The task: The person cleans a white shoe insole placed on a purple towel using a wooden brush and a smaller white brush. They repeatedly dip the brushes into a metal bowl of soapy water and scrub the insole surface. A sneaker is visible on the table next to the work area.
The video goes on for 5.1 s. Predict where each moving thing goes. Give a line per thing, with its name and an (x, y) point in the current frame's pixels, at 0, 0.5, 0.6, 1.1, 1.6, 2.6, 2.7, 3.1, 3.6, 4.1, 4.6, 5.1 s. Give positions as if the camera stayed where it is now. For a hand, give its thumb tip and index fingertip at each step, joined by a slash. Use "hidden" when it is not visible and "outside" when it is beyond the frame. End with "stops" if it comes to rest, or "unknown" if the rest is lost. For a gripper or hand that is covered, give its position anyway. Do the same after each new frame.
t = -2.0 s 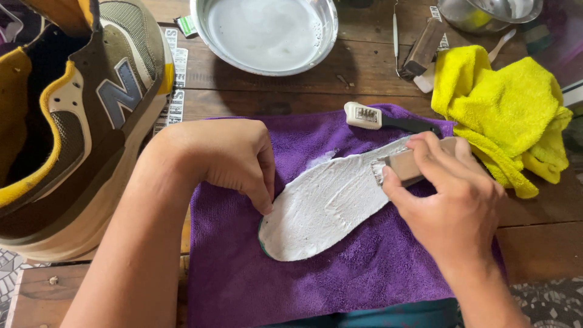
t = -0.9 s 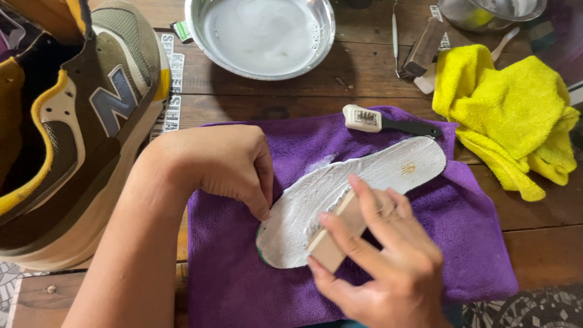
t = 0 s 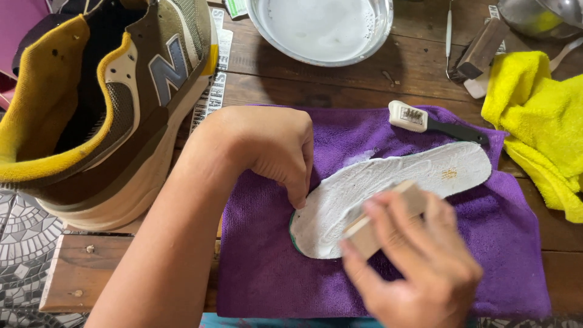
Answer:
wooden scrub brush: (381, 219) (359, 210) (393, 186) (456, 182) (399, 216) (467, 184) (467, 186) (496, 176) (447, 244) (532, 199) (443, 69) (405, 65)
white shoe insole: (383, 187) (388, 190) (375, 198) (386, 197) (386, 192) (387, 197) (385, 197) (385, 196) (388, 194) (394, 197) (393, 199) (393, 189)
left hand: (296, 205)/(296, 196) (296, 208)/(296, 197) (298, 208)/(299, 198) (298, 207)/(302, 201) (301, 205)/(302, 202) (300, 207)/(302, 202) (300, 206)/(302, 203) (300, 206)/(302, 203) (300, 205)/(301, 203) (326, 187)/(313, 191) (334, 187)/(334, 185) (334, 167)/(327, 172)
right hand: (341, 231)/(365, 207) (330, 245)/(342, 210) (365, 198)/(384, 180) (422, 196)/(446, 174) (367, 234)/(390, 208) (431, 188)/(462, 170) (430, 207)/(463, 176) (461, 188)/(481, 168) (444, 306)/(456, 230) outside/(533, 182) (439, 22)/(447, 68) (477, 66)/(488, 93)

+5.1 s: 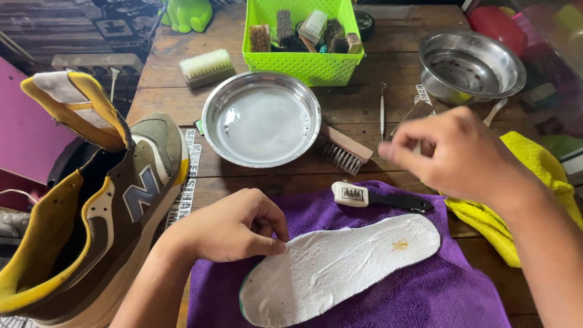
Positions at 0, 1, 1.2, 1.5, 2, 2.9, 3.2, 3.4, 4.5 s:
small white brush with black handle: (370, 197) (339, 241) (334, 242) (331, 243) (319, 269) (277, 276) (296, 278) (315, 281) (280, 279)
white shoe insole: (337, 264) (312, 272) (300, 270) (313, 270) (312, 258) (311, 254) (320, 254) (323, 258) (305, 256)
left hand: (282, 250)/(277, 254) (240, 280)/(237, 271) (234, 280)/(210, 263) (234, 284)/(242, 274) (229, 285)/(241, 276) (232, 287)/(226, 260) (239, 288)/(232, 262) (242, 288)/(237, 253) (247, 273)/(223, 256)
right hand: (384, 152)/(402, 171) (346, 245)/(342, 247) (343, 245)/(336, 242) (338, 251)/(335, 241) (328, 273)/(318, 255) (291, 272)/(270, 269) (307, 281)/(287, 277) (327, 287)/(304, 275) (295, 276)/(271, 265)

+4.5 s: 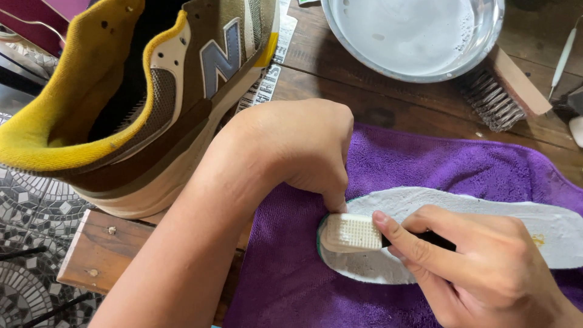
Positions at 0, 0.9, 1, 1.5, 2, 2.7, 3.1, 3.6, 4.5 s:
small white brush with black handle: (380, 235) (394, 234) (410, 259) (382, 241) (421, 241) (406, 194) (427, 196) (456, 198) (473, 218)
white shoe insole: (437, 223) (434, 220) (436, 221) (440, 214) (440, 222) (434, 237) (446, 238) (451, 237) (450, 244)
left hand: (333, 212)/(311, 182) (337, 216)/(327, 171) (335, 213)/(322, 181) (325, 225)/(325, 204) (320, 219)/(329, 205) (314, 225)/(309, 184) (316, 224)/(315, 187) (318, 227)/(310, 183) (372, 218)/(363, 198)
right hand: (399, 238)/(375, 216) (421, 233)/(383, 210) (432, 262)/(394, 242) (419, 237)/(376, 226) (416, 250)/(407, 221) (399, 213)/(432, 189) (420, 210)/(449, 192) (447, 206)/(487, 198) (466, 234)/(501, 214)

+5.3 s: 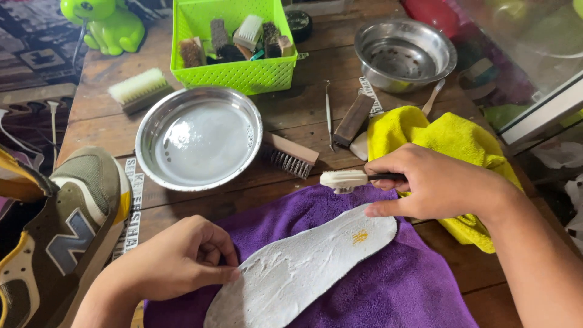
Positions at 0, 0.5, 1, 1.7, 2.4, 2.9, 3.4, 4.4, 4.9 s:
small white brush with black handle: (365, 178) (367, 195) (377, 176) (356, 182) (319, 229) (277, 292) (310, 262) (285, 270) (281, 270)
white shoe insole: (302, 264) (305, 260) (304, 257) (308, 256) (298, 274) (279, 264) stops
left hand: (241, 277)/(231, 282) (238, 277)/(222, 282) (237, 275)/(223, 279) (243, 275)/(225, 276) (231, 272)/(228, 275) (218, 274)/(230, 272) (221, 275)/(228, 274) (224, 272)/(225, 273) (229, 271)/(231, 268)
right hand: (368, 215)/(367, 172) (399, 243)/(420, 207) (425, 203)/(437, 192) (378, 199)/(397, 191) (329, 224)/(353, 224) (286, 292)/(303, 281) (307, 243)/(324, 241) (271, 238)/(310, 245) (270, 240)/(309, 249)

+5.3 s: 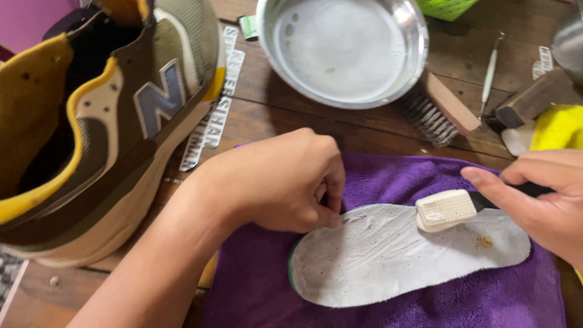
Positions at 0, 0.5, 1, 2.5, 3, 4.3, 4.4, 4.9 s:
small white brush with black handle: (472, 203) (330, 250) (370, 226) (421, 200) (408, 193) (379, 205) (379, 209) (396, 196)
white shoe insole: (405, 252) (382, 266) (396, 252) (413, 247) (413, 247) (413, 255) (409, 255) (418, 253)
left hand: (330, 225)/(328, 220) (286, 261)/(279, 231) (281, 253)/(281, 232) (289, 255)/(287, 232) stops
right hand: (467, 170)/(509, 200) (326, 254)/(378, 227) (367, 225)/(412, 208) (418, 194)/(463, 205) (409, 187)/(447, 198) (378, 198)/(412, 203) (380, 202)/(421, 207) (394, 194)/(430, 189)

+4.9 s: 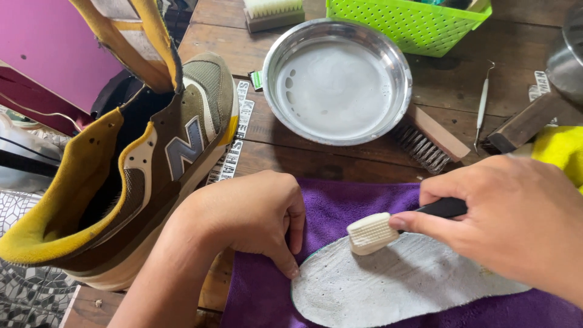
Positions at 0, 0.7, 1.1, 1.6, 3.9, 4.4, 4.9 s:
small white brush with black handle: (395, 224) (405, 249) (409, 253) (401, 243) (324, 293) (346, 300) hidden
white shoe insole: (410, 278) (430, 271) (420, 277) (393, 273) (414, 277) (413, 278) (410, 275)
left hand: (292, 281)/(291, 256) (312, 279)/(305, 262) (316, 263)/(311, 252) (312, 258)/(306, 248) (315, 261)/(316, 252) stops
right hand: (391, 222)/(429, 217) (417, 261)/(461, 251) (424, 256)/(439, 256) (411, 251)/(411, 231) (332, 297)/(332, 297) (347, 321)/(347, 309) unknown

